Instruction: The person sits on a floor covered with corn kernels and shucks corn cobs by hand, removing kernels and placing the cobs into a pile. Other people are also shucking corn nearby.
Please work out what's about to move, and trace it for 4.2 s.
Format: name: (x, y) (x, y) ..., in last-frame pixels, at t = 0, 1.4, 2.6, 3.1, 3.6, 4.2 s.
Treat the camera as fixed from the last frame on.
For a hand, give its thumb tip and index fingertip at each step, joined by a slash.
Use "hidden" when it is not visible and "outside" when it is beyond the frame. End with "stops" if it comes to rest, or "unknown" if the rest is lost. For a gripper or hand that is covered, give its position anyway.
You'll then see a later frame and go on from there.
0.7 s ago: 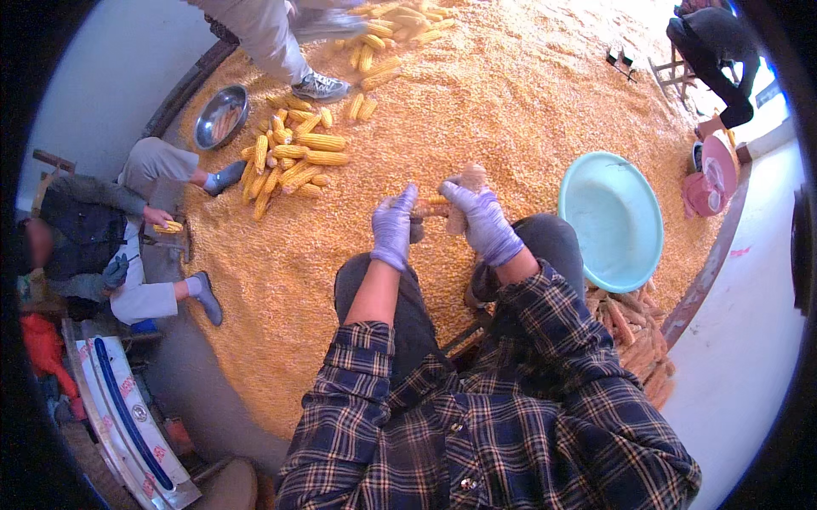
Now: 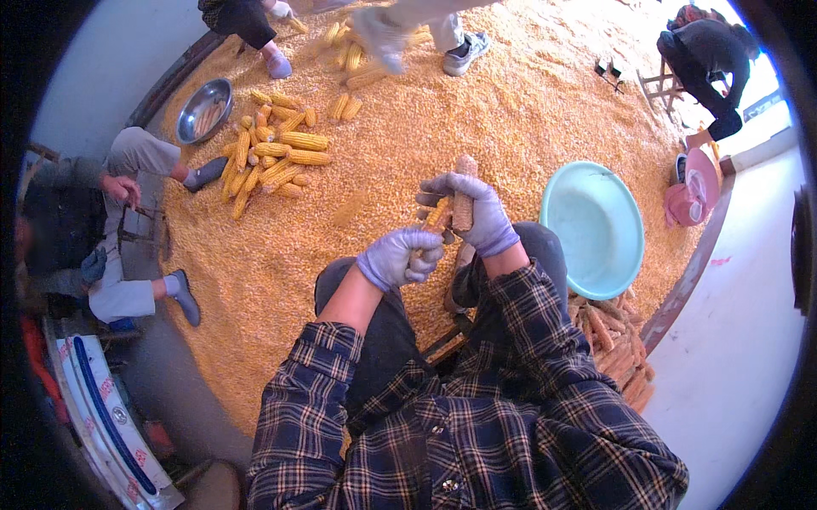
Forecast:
corn cob with a few kernels: (435, 219) (436, 205) (428, 196) (457, 166) (651, 330) (633, 301)
bare corn cob: (463, 194) (463, 191) (470, 189) (507, 186) (668, 351) (665, 298)
left hand: (437, 236)/(443, 243) (445, 218)/(443, 225) (401, 190)/(417, 199) (387, 189)/(402, 196) (406, 204)/(408, 211) (417, 222)/(414, 226)
right hand: (456, 175)/(437, 185) (453, 172)/(439, 171) (453, 180)/(451, 179) (495, 173)/(487, 179) (658, 337)/(657, 341) (653, 294)/(654, 297)

